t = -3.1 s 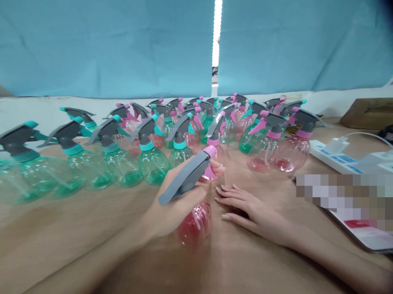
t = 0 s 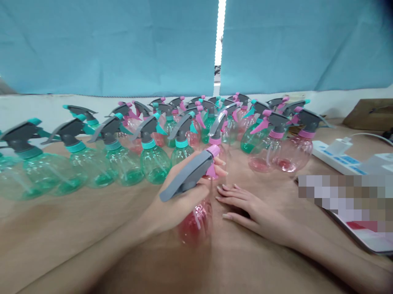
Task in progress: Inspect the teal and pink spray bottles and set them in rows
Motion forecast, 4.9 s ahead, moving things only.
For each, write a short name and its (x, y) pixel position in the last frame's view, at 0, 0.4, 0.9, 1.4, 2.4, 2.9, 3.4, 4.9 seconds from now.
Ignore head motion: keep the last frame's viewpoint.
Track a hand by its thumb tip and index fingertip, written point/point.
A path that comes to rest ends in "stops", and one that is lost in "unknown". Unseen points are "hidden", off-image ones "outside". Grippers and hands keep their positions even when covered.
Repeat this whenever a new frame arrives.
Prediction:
pink spray bottle with grey head: (195, 201) (196, 202) (206, 213) (255, 208) (249, 152) (247, 148) (250, 145) (250, 145)
pink spray bottle with grey head: (270, 145) (270, 145) (270, 145) (270, 145) (270, 145) (270, 145) (270, 145) (279, 216)
left hand: (210, 185)/(216, 187) (213, 183)/(223, 182) (219, 182)/(233, 170) (270, 174)/(272, 164) (233, 212)/(246, 199) (240, 208)/(251, 199) (242, 208)/(253, 199) (272, 216)/(252, 164)
right hand: (225, 219)/(215, 201) (225, 220)/(214, 201) (226, 228)/(215, 191) (235, 231)/(236, 187) (235, 163)/(242, 148) (235, 156)/(241, 141) (281, 141)/(283, 136) (245, 250)/(247, 202)

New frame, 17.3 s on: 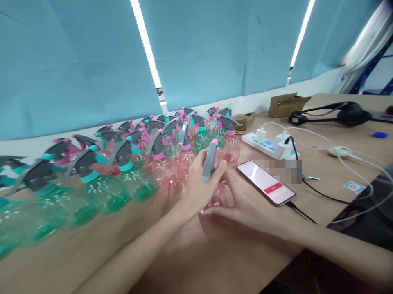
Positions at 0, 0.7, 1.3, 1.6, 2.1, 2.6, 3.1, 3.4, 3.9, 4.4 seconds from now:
pink spray bottle with grey head: (212, 187) (215, 154) (211, 150) stops
pink spray bottle with grey head: (230, 141) (230, 141) (230, 141) (230, 141) (230, 141) (235, 135) (227, 192) (185, 223) (109, 256) (93, 257)
left hand: (224, 161)/(221, 155) (202, 195)/(201, 186) (204, 202)/(205, 195) (204, 200)/(206, 194) (222, 180)/(224, 176) (219, 183)/(221, 181) (220, 191)/(208, 160) (194, 208)/(185, 168) (128, 219)/(132, 198) (118, 230)/(111, 232)
right hand: (207, 211)/(208, 176) (213, 164)/(215, 150) (209, 159)/(211, 145) (214, 158)/(214, 144) (230, 141)/(235, 133) (229, 123)/(231, 127) (212, 184)/(221, 176) (182, 214)/(183, 199) outside/(101, 254) (168, 227)/(163, 212)

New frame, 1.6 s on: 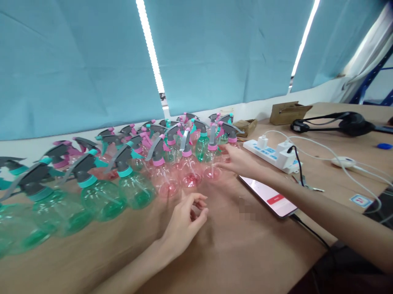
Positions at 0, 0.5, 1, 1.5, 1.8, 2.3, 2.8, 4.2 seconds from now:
pink spray bottle with grey head: (232, 144) (232, 144) (238, 142) (230, 205) (184, 238) (96, 277) (77, 278) (88, 266)
left hand: (205, 210)/(207, 203) (223, 189)/(226, 185) (220, 191)/(222, 190) (222, 202)/(210, 169) (195, 220)/(186, 177) (124, 230)/(130, 208) (113, 242)/(105, 246) (108, 246)/(99, 246)
right hand: (215, 164)/(216, 151) (231, 148)/(237, 140) (231, 130)/(233, 134) (214, 195)/(223, 186) (182, 226)/(183, 210) outside/(93, 268) (166, 238)/(161, 221) (167, 243)/(164, 217)

